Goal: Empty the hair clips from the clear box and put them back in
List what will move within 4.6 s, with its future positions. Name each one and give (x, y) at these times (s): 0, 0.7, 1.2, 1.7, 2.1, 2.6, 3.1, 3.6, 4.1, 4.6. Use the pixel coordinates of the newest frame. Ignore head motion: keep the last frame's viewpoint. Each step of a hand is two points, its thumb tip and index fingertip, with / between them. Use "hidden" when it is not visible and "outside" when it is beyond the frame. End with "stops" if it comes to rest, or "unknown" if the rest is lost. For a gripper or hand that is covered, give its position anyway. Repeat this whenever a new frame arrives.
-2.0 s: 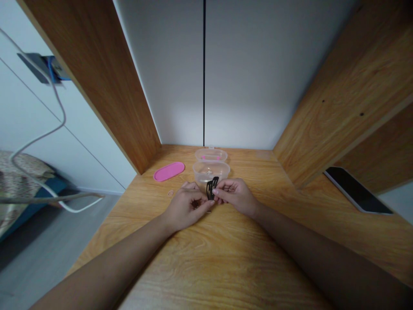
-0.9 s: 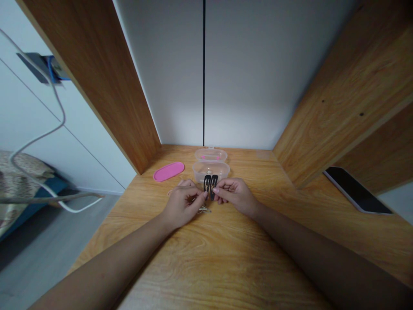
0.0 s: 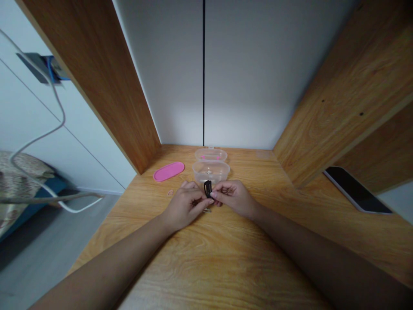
black snap hair clip: (206, 189) (209, 195) (210, 194) (208, 189) (210, 187) (219, 165) (218, 167) (213, 179) stops
black snap hair clip: (210, 189) (211, 193) (211, 193) (210, 188) (211, 186) (221, 165) (219, 167) (216, 179) stops
gold metal hair clip: (206, 210) (206, 210) (206, 210) (206, 210) (206, 210) (206, 210) (206, 210) (206, 210) (205, 205) (215, 203)
left hand: (211, 201)/(206, 207) (211, 205)/(206, 211) (214, 207)/(205, 210) (203, 197)/(199, 203) (202, 193)/(199, 198) (208, 205)/(212, 200) (209, 206)/(212, 203) (204, 208)/(211, 203) (195, 210)/(205, 205) (205, 206)/(215, 206)
right hand: (210, 195)/(212, 199) (209, 197)/(211, 193) (212, 190)/(213, 192) (215, 188)/(214, 188) (220, 186)/(218, 185) (233, 169)/(232, 170) (231, 170)/(230, 169) (230, 170)/(227, 169) (234, 171)/(229, 169) (234, 174)/(227, 173)

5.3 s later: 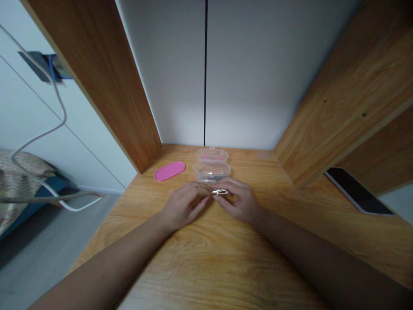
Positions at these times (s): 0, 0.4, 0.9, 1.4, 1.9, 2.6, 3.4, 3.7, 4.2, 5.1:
gold metal hair clip: (220, 192) (218, 187) (224, 183) (219, 185) (217, 187) (216, 188) (217, 188) (217, 188) (218, 187) (214, 190)
gold metal hair clip: hidden (209, 191) (206, 184) (205, 184) (207, 187) (203, 188) (203, 186) (203, 186) (206, 188) (210, 190)
left hand: (207, 201)/(211, 196) (212, 199)/(208, 184) (205, 188)/(208, 181) (204, 188)/(208, 182) (208, 189)/(208, 187) (208, 196)/(207, 175) (205, 194)/(204, 175) (205, 193)/(205, 175) (206, 192)/(205, 175) (207, 193)/(208, 190)
right hand: (217, 197)/(211, 190) (219, 192)/(214, 183) (226, 187)/(225, 179) (220, 190)/(217, 182) (219, 192)/(216, 181) (220, 191)/(215, 178) (220, 192)/(217, 179) (220, 192)/(217, 181) (221, 190)/(217, 178) (219, 193)/(218, 195)

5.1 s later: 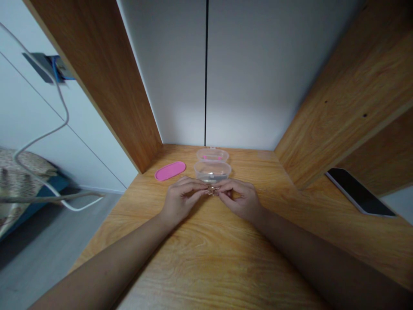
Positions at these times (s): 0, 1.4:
right hand: (219, 193)/(218, 195) (221, 188)/(220, 187)

